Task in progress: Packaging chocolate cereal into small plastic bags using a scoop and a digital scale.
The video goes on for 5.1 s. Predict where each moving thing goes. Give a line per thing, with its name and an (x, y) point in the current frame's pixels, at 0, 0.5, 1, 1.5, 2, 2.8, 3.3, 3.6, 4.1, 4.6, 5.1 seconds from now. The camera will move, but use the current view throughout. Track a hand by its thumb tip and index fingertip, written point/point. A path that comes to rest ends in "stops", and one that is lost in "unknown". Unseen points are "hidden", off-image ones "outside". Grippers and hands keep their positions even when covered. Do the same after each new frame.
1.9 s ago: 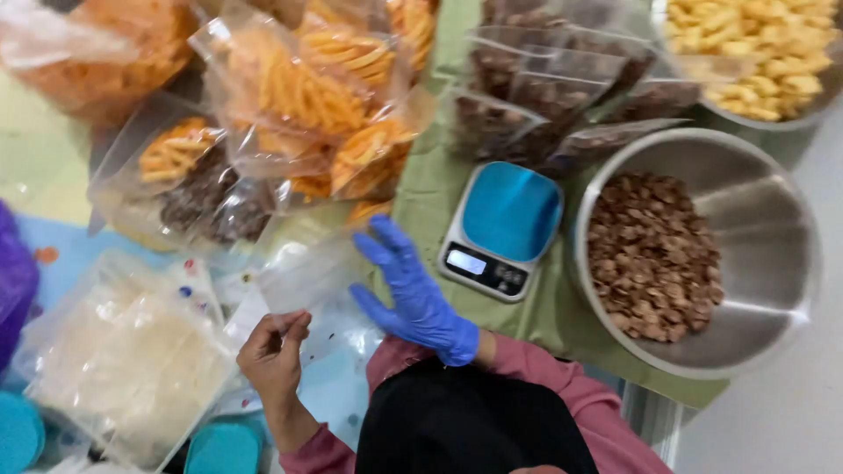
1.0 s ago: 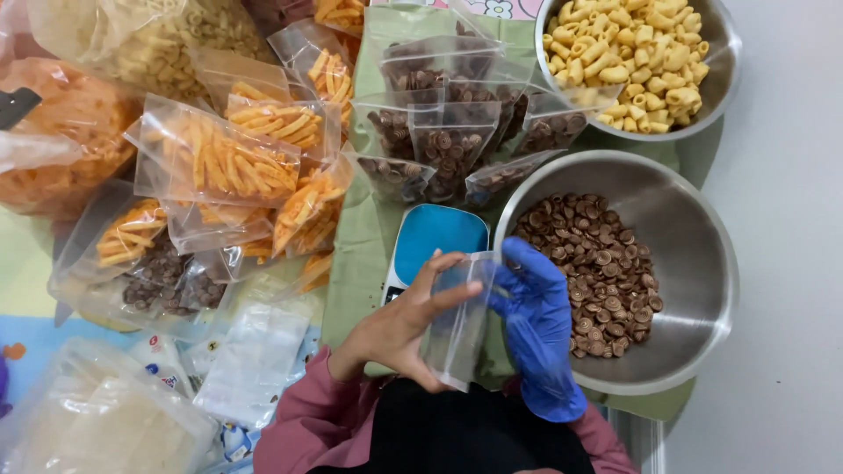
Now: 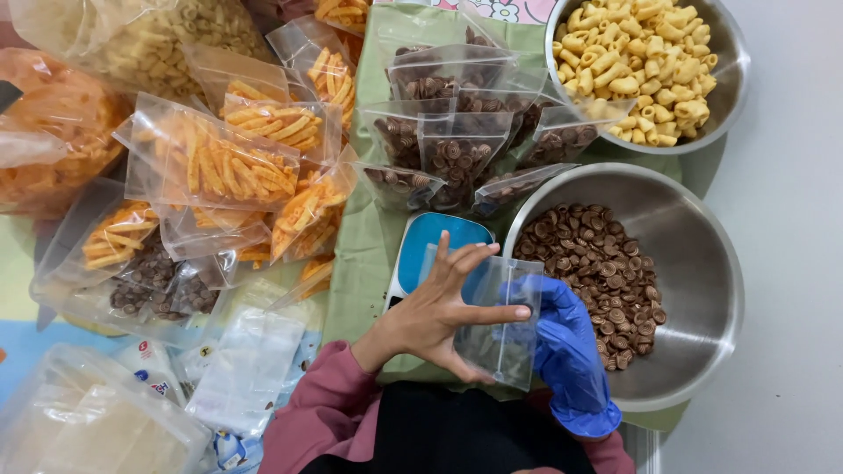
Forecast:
clear plastic zip pouch: (495, 319) (492, 325) (486, 306) (482, 307) (482, 310) (506, 299) (536, 313) (552, 287) (540, 283) (500, 293) (588, 266)
left hand: (493, 385)/(524, 312) (479, 402)/(515, 318) (482, 375)/(510, 302) (483, 377)/(509, 304) (482, 380)/(507, 307) (501, 330)/(538, 296) (486, 316)/(520, 262) (440, 268)/(415, 207) (440, 266)/(440, 262) (555, 392)/(518, 365) (606, 328)/(586, 329)
right hand: (530, 316)/(524, 288) (524, 313)/(512, 286) (522, 305)/(508, 280) (532, 311)/(505, 284) (520, 310)/(500, 286) (525, 316)/(539, 280) (527, 333)/(526, 304) (579, 349)/(589, 290) (552, 350)/(574, 282) (526, 362)/(530, 325) (606, 350)/(606, 344)

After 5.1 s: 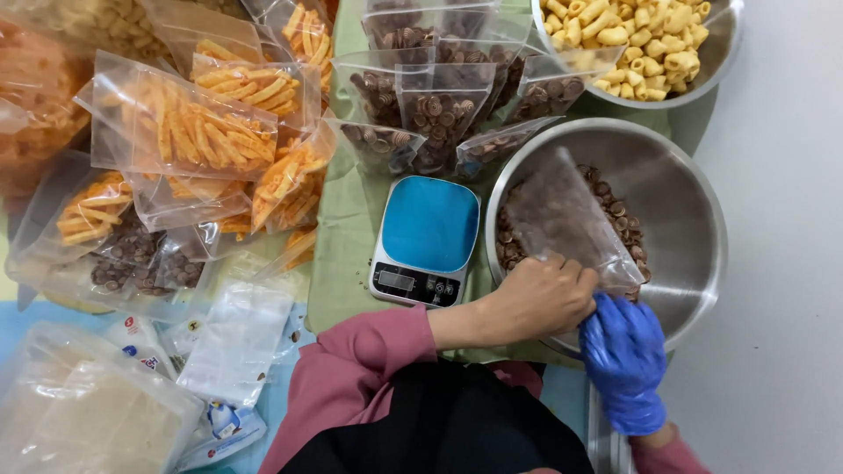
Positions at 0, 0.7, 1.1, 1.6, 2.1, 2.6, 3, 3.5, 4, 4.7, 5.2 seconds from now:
clear plastic zip pouch: (573, 226) (564, 203) (627, 232) (613, 239) (595, 219) (633, 214) (649, 202) (580, 212) (630, 277) (600, 253) (603, 250)
left hand: (590, 287)/(570, 289) (586, 269)/(576, 273) (616, 327)/(602, 322) (591, 322)/(572, 307) (584, 316)/(572, 313) (576, 306)/(571, 303) (586, 292)/(591, 281) (567, 296)/(559, 301) (593, 358)/(585, 363) (590, 345)/(580, 351) (591, 352)/(581, 356)
right hand: (590, 310)/(591, 304) (555, 299)/(555, 260) (560, 288)/(558, 249) (580, 265)/(577, 235) (595, 267)/(592, 236) (603, 270)/(603, 238) (612, 272)/(615, 239) (634, 278)/(641, 225) (606, 238)/(609, 196) (593, 198)/(593, 181) (594, 189)/(588, 183)

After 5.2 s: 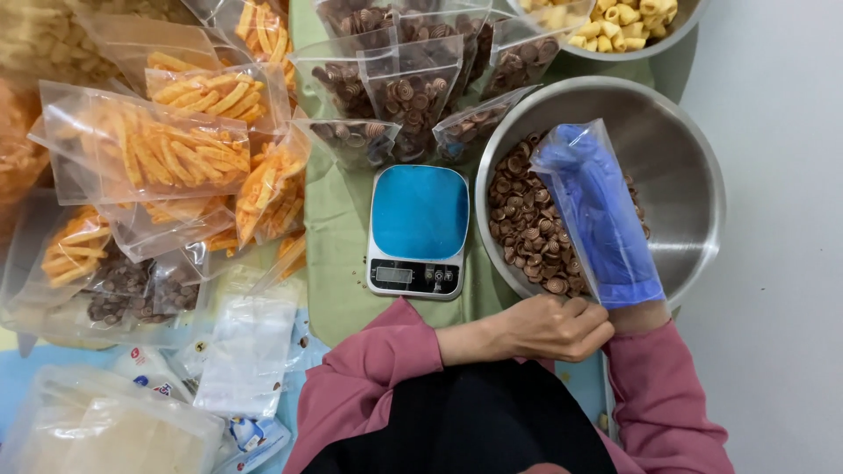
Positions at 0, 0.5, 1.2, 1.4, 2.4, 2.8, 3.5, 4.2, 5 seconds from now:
clear plastic zip pouch: (599, 217) (596, 217) (601, 215) (600, 217) (588, 260) (582, 270) (455, 236) (438, 197) (469, 185)
left hand: (599, 322)/(590, 326) (593, 316)/(586, 323) (600, 322)/(585, 324) (603, 329)/(587, 327) (504, 257)/(506, 249) (502, 253)/(506, 233) (541, 238)/(555, 205) (475, 240)/(411, 130) (490, 237)/(470, 130)
right hand: (582, 155)/(575, 150) (571, 156)/(564, 166) (565, 175)/(573, 137) (566, 175)/(579, 141) (536, 266)/(518, 211) (537, 263)/(509, 227) (552, 297)/(511, 261) (571, 224)/(547, 189) (539, 262)/(521, 241)

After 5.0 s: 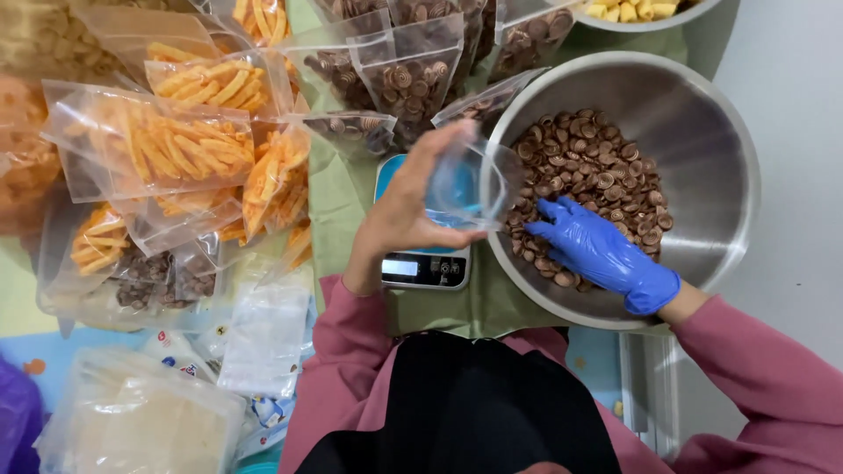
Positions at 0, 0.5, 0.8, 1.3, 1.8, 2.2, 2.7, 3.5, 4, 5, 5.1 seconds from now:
clear plastic zip pouch: (470, 184) (503, 193) (514, 195) (519, 178) (551, 197) (571, 208) (574, 185) (575, 190) (574, 192) (583, 178) (581, 179)
handful of chocolate cereal: hidden hidden (585, 204) (638, 187) hidden hidden hidden hidden hidden hidden hidden
left hand: (493, 238)/(470, 125) (499, 243)/(519, 139) (501, 245)/(525, 147) (546, 258)/(527, 84) (549, 254)/(586, 135) (569, 260)/(604, 148) (571, 245)/(600, 132) (572, 249)/(607, 130) (573, 253)/(607, 131) (578, 231)/(597, 122) (577, 232)/(596, 124)
right hand: (552, 254)/(532, 232) (569, 236)/(547, 224) (573, 214)/(562, 198) (618, 196)/(610, 168) (539, 223)/(518, 179) (586, 223)/(560, 176) (546, 217)/(560, 141) (555, 224)/(570, 156) (566, 207)/(576, 166) (615, 169)/(615, 142) (608, 176)/(604, 149)

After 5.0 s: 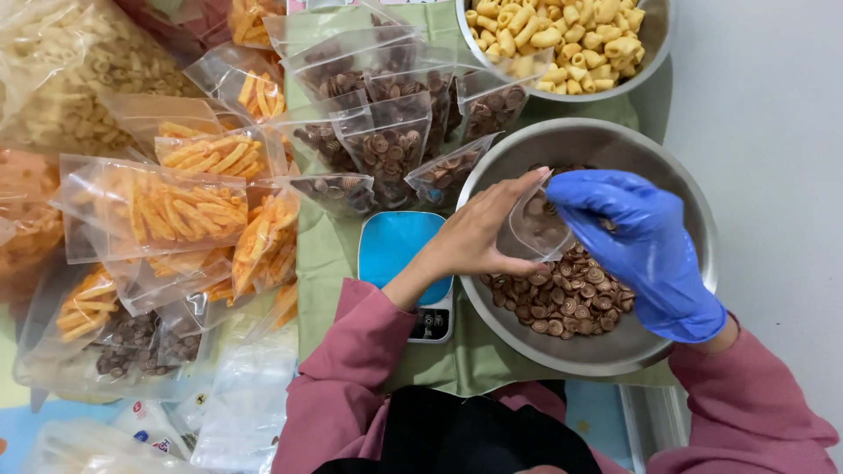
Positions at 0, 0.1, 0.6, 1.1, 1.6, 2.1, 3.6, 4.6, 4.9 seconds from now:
right hand: (561, 209)/(556, 185) (557, 216)/(548, 192) (608, 194)/(602, 174) (548, 281)/(555, 217) (539, 260)/(526, 218) (557, 278)/(556, 229) (577, 229)/(565, 181) (579, 248)/(564, 195) (584, 222)/(585, 166)

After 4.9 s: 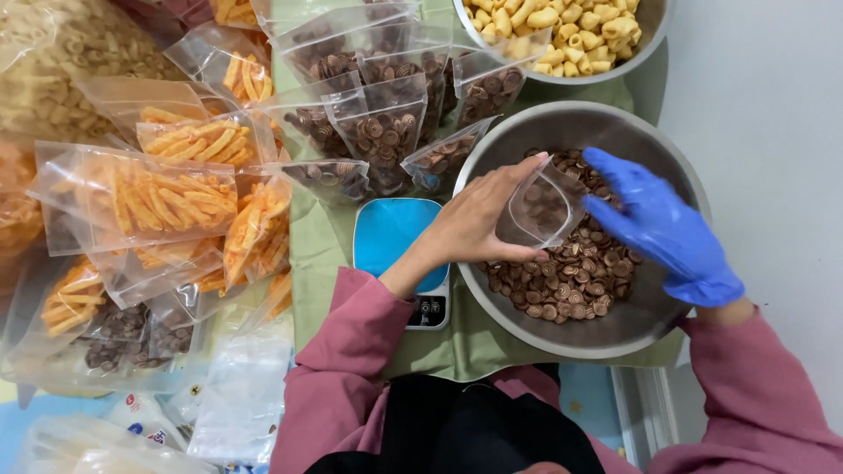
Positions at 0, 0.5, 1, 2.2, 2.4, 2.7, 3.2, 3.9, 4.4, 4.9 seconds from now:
right hand: (584, 205)/(585, 149) (549, 249)/(553, 173) (550, 250)/(548, 183) (551, 247)/(549, 184) stops

